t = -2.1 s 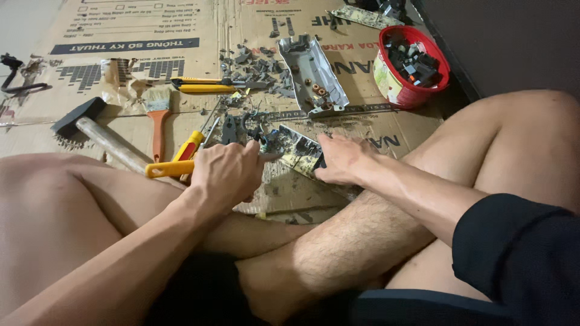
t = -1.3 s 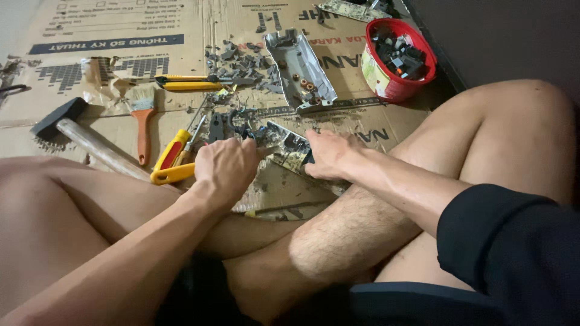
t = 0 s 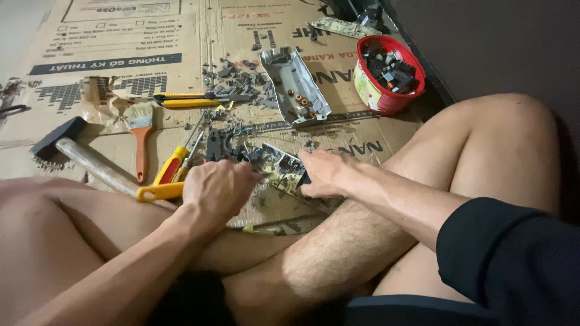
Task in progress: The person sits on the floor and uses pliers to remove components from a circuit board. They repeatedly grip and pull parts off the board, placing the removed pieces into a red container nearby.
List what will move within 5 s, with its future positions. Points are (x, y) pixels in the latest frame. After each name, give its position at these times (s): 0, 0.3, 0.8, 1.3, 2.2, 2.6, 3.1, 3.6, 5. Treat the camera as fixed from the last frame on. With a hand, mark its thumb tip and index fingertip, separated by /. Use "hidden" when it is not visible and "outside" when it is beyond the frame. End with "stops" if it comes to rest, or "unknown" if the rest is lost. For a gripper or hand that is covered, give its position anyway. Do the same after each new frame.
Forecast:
yellow-handled knife: (199, 187) (195, 183) (190, 183) (197, 185) (201, 183) (201, 184) (192, 160) (204, 185) (196, 190)
left hand: (251, 175)/(239, 186) (243, 182)/(231, 185) (235, 196)/(229, 187) (236, 191)/(231, 183) (245, 176)/(236, 182) (248, 173)/(238, 179) (236, 150)/(230, 161) (248, 178)/(235, 186) (244, 180)/(234, 186)
right hand: (308, 196)/(306, 169) (305, 191)/(304, 168) (302, 189)/(302, 167) (304, 190)/(303, 169) (314, 171)/(315, 161) (332, 165)/(341, 161) (296, 187)/(312, 164) (301, 175)/(309, 169) (303, 198)/(303, 174)

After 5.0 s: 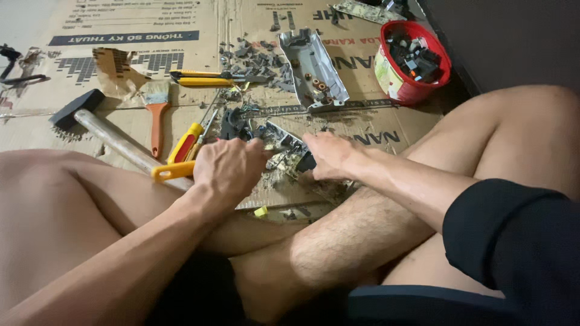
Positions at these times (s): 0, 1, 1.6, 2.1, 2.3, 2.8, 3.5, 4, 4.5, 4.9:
long circuit board: (304, 158) (304, 159) (303, 160) (307, 157) (306, 158) (304, 161) (302, 160) (302, 169) stops
yellow-handled knife: (212, 165) hidden hidden hidden hidden hidden hidden (163, 129) (197, 140) (197, 134)
left hand: (260, 159)/(250, 164) (268, 164)/(269, 163) (267, 161)/(266, 165) (298, 179)/(290, 182) (284, 170)/(283, 180) (269, 155)/(271, 161) (258, 157)/(261, 156) (200, 130)/(201, 128) (231, 162)/(231, 149) (248, 174)/(243, 156)
right hand: (315, 182)/(317, 159) (320, 172)/(316, 156) (320, 167)/(318, 155) (316, 161)/(314, 153) (317, 167)/(315, 155) (317, 181)/(317, 161) (310, 183)/(312, 160) (291, 153)/(291, 142) (291, 151)/(290, 139) (289, 147)/(292, 141)

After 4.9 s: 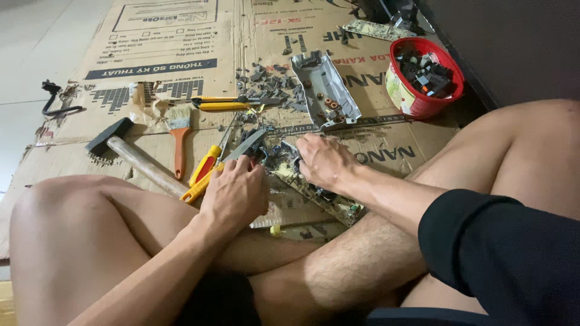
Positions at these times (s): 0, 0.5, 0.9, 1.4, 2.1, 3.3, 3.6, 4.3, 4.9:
long circuit board: (314, 188) (312, 190) (311, 187) (314, 187) (312, 187) (301, 180) (298, 181) (298, 178) (316, 164)
red and black pliers: (247, 167) (247, 167) (247, 167) (240, 167) (241, 170) (250, 161) (243, 163) (249, 170) (225, 152)
left hand: (263, 195)/(258, 177) (263, 195)/(254, 176) (259, 189)/(238, 171) (253, 182)/(232, 176) (251, 188)/(229, 174) (239, 178)/(242, 152) (236, 185)/(237, 157) (253, 189)/(249, 166) (245, 181)/(235, 163)
right hand: (302, 166)/(304, 160) (305, 164)/(306, 159) (303, 166)/(306, 158) (306, 156)/(306, 153) (307, 193)/(298, 158) (308, 198)/(325, 183) (294, 201)/(318, 187) (302, 195)/(318, 180) (318, 182)/(326, 160)

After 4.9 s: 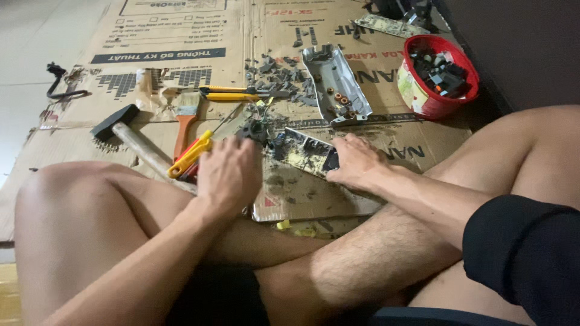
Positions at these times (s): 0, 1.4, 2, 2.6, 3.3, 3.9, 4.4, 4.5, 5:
red and black pliers: (243, 142) (276, 197) (297, 189) (302, 183) (295, 187) (276, 175) (269, 170) (267, 168) (272, 166)
small black electronic component: hidden hidden hidden hidden hidden (319, 153) (319, 145) (326, 144) (360, 122)
left hand: (254, 173)/(244, 155) (279, 198)/(277, 203) (301, 185)/(308, 195) (310, 171)/(314, 181) (307, 182)/(302, 195) (274, 176)/(267, 177) (262, 186)/(258, 173) (262, 182)/(256, 173) (264, 178)/(259, 170)
right hand: (326, 178)/(335, 156) (307, 154)/(321, 155) (331, 184)/(333, 157) (330, 178)/(333, 156) (329, 179)/(333, 158) (326, 176)/(334, 156) (321, 156)/(317, 156) (324, 149)/(322, 157) (371, 113)/(363, 118)

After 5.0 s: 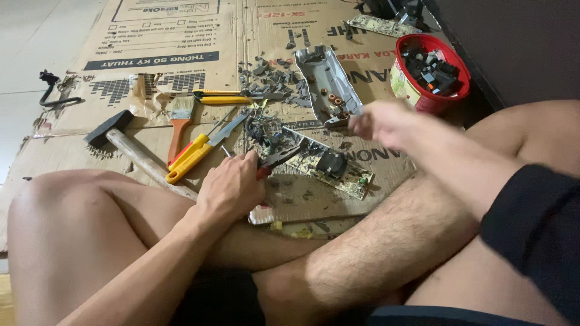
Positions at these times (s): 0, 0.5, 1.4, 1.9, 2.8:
long circuit board: (324, 164) (324, 164) (299, 161) (293, 153) (296, 156)
red and black pliers: (263, 168) (243, 155) (211, 162) (207, 170) (207, 170)
left hand: (257, 180)/(253, 173) (242, 167)/(231, 158) (254, 170)/(243, 173) (304, 193)/(276, 183) (263, 147)/(263, 141)
right hand: (363, 112)/(355, 118) (367, 101)/(369, 102) (304, 153)/(320, 161) (305, 165)/(310, 156) (320, 148)/(327, 147)

